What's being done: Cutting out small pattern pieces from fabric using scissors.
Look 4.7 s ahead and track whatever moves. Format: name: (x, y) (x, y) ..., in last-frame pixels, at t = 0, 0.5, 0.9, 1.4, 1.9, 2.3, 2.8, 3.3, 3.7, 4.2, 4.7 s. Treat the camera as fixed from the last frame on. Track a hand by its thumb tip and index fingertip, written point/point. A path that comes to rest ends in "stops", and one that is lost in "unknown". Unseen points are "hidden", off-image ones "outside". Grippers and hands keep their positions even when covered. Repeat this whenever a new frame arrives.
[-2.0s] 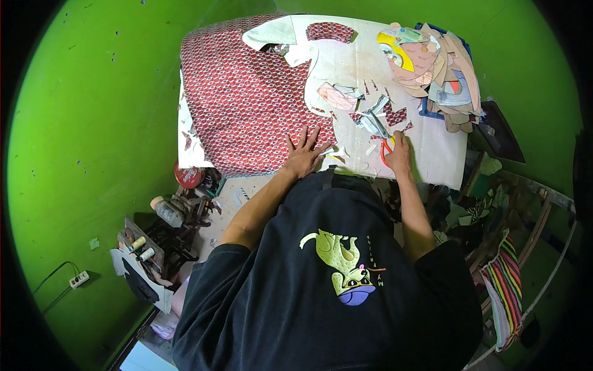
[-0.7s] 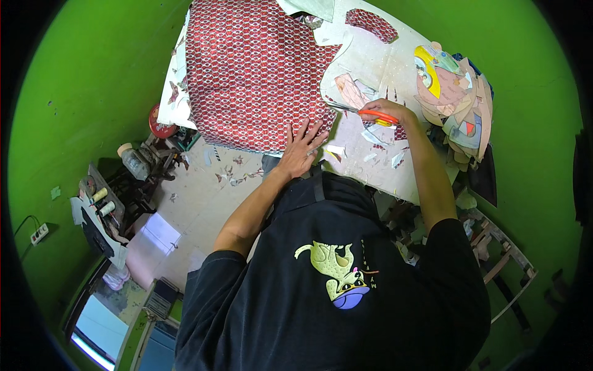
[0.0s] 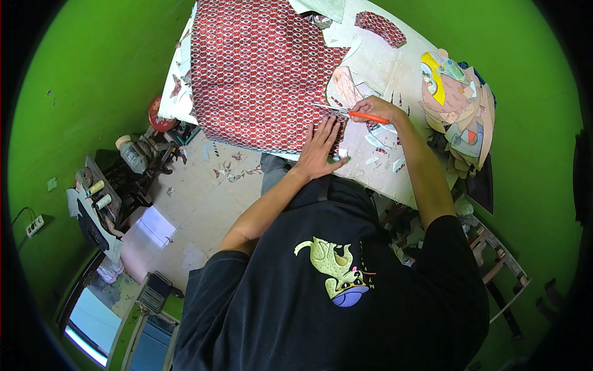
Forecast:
orange and yellow handled scissors: (351, 113) (353, 111) (349, 112) (342, 113) (341, 117) (342, 119) (335, 114) (333, 113) (329, 114) (319, 112) (308, 111)
red patterned fabric sheet: (259, 74) (260, 79) (262, 75) (263, 69) (263, 54) (263, 47) (261, 46) (260, 47) (257, 51) stops
left hand: (346, 159)/(340, 125) (339, 137)/(327, 113) (250, 88)/(214, 86) (241, 71)/(224, 57) (314, 102)/(318, 105) (323, 101)/(328, 108) (326, 104)/(331, 106) (326, 104)/(331, 105) (330, 101)/(336, 102) (329, 100)/(336, 101) (324, 95)/(333, 96)
right hand: (353, 122)/(350, 117) (354, 122)/(350, 112) (354, 125)/(349, 114) (343, 125)/(343, 117) (343, 131)/(340, 115) (342, 134)/(340, 116) (339, 129)/(340, 115) (338, 132)/(339, 113) (336, 127)/(341, 118) (324, 127)/(328, 114) (312, 122)/(318, 107)

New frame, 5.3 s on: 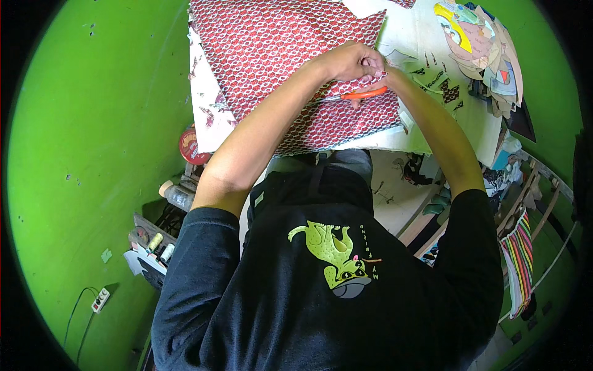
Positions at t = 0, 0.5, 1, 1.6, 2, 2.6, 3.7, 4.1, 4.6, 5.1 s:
orange and yellow handled scissors: (345, 96) (333, 99) (328, 99) (314, 99) (311, 98) (312, 97) (442, 113) (451, 110) (450, 105) (459, 120)
red patterned fabric sheet: (283, 56) (281, 56) (274, 59) (281, 61) (281, 61) (281, 61) (291, 56) (301, 57) stops
left hand: (378, 75)/(383, 71) (378, 73)/(383, 68) (349, 73)/(365, 37) (302, 82)/(313, 68) (302, 84)/(314, 68) (298, 79)/(307, 62) (355, 107)/(347, 89) (367, 105)/(361, 83) (376, 131)/(363, 94) (365, 128)/(348, 107)
right hand: (355, 108)/(349, 89) (350, 109)/(345, 89) (345, 110)/(338, 90) (328, 112)/(327, 99) (326, 113)/(328, 100) (330, 115)/(330, 97) (412, 112)/(423, 103) (418, 105)/(426, 93) (412, 99)/(416, 87) (398, 69)/(397, 58)

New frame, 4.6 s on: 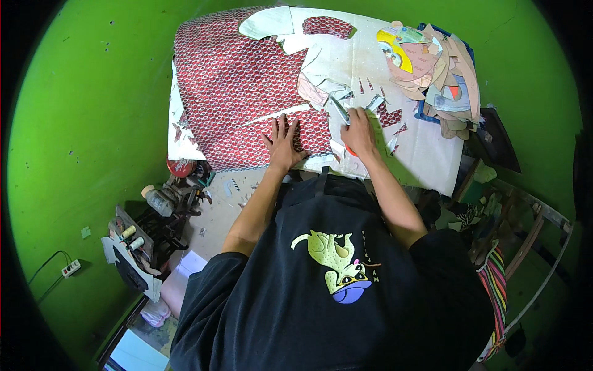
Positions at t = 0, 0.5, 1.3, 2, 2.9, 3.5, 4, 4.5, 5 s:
orange and yellow handled scissors: (345, 118) (348, 130) stops
pale pink paper pattern template: (312, 92) (318, 85) (306, 148) (298, 140) (309, 139) (312, 140) stops
left hand: (308, 155)/(296, 120) (296, 152)/(281, 131) (284, 154)/(289, 157) (291, 145)/(298, 147) (296, 142)/(303, 140) (299, 146)/(303, 142) (303, 146)/(305, 141) (312, 141)/(313, 137) (317, 141)/(316, 135)
right hand: (344, 125)/(350, 113) (330, 97)/(329, 86) (323, 154)/(320, 148) (315, 150)/(309, 144) (324, 143)/(329, 139) (329, 141)/(331, 140) (330, 143)/(333, 130) (332, 141)/(336, 129) (337, 138)/(340, 130)

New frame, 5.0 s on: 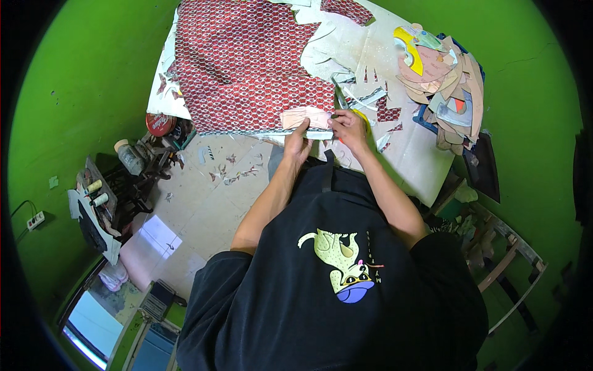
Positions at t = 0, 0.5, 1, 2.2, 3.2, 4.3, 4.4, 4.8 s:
orange and yellow handled scissors: (346, 108) (346, 110) (363, 144) (353, 127) (352, 125) (346, 118) (343, 116) (342, 105)
red patterned fabric sheet: (245, 63) (245, 60) (245, 62) (245, 69) (246, 75) stops
right hand: (329, 121)/(334, 114) (355, 131)/(360, 111) (355, 158)/(363, 134) (353, 135)/(358, 132) (352, 137)/(361, 128) (346, 133)/(353, 119) (344, 131)/(350, 117) (350, 121)/(351, 104)

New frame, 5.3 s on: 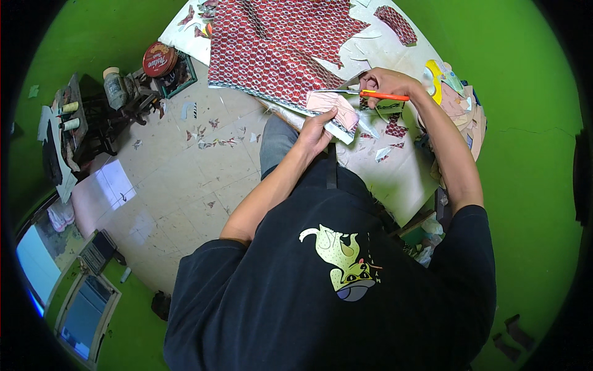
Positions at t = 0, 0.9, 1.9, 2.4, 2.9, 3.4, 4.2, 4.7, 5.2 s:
orange and yellow handled scissors: (362, 93) (352, 89) (371, 110) (369, 99) (374, 100) (379, 114) (321, 123) stops
red patterned fabric sheet: (276, 45) (276, 44) (287, 30) (304, 19) (302, 3) outside outside stops
pale pink paper pattern template: (332, 106) (331, 105) (338, 100) (343, 94) (348, 94) (353, 101) (357, 99) stops
left hand: (336, 109)/(339, 100) (335, 106)/(341, 100) (341, 102)/(344, 99) (313, 130)/(306, 129) (341, 102)/(341, 99) (343, 103)/(342, 105) (352, 101)/(349, 103) (354, 98)/(349, 97) (350, 98)/(346, 98)
right hand: (369, 110)/(369, 96) (353, 104)/(358, 91) (350, 119)/(363, 102) (358, 106)/(371, 95) (361, 107)/(376, 96) (364, 116)/(381, 112) (301, 125)/(324, 122) (303, 124)/(320, 125) (299, 127)/(324, 122)

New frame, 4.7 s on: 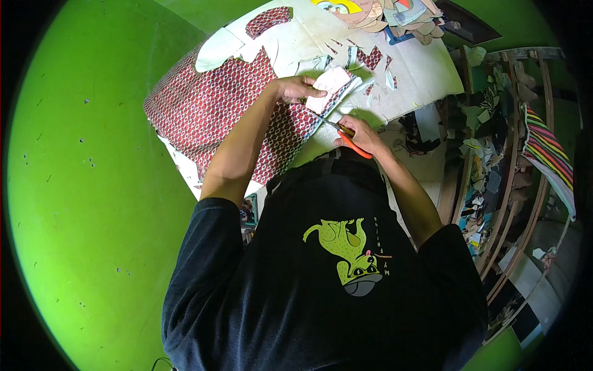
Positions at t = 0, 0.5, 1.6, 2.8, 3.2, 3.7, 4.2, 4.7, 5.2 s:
orange and yellow handled scissors: (340, 131) (340, 131) (338, 129) (337, 124) (332, 119) (335, 109) (341, 105) (344, 94) (344, 94)
pale pink paper pattern template: (328, 88) (330, 88) (331, 90) (332, 87) (330, 81) (314, 57) (296, 70) (308, 88) (301, 81)
left hand: (329, 97)/(327, 96) (328, 97)/(327, 97) (329, 97)/(326, 97) (332, 95)/(328, 97) (330, 90)/(328, 94) (318, 65)/(318, 68) (307, 78)/(306, 82) (319, 102)/(304, 80) (294, 96)/(283, 87)
right hand: (335, 145)/(342, 131) (335, 152)/(340, 126) (332, 144)/(341, 129) (333, 140)/(342, 123) (326, 135)/(331, 111) (332, 124)/(340, 105) (351, 105)/(347, 96) (335, 54)/(326, 49) (331, 69)/(329, 58)

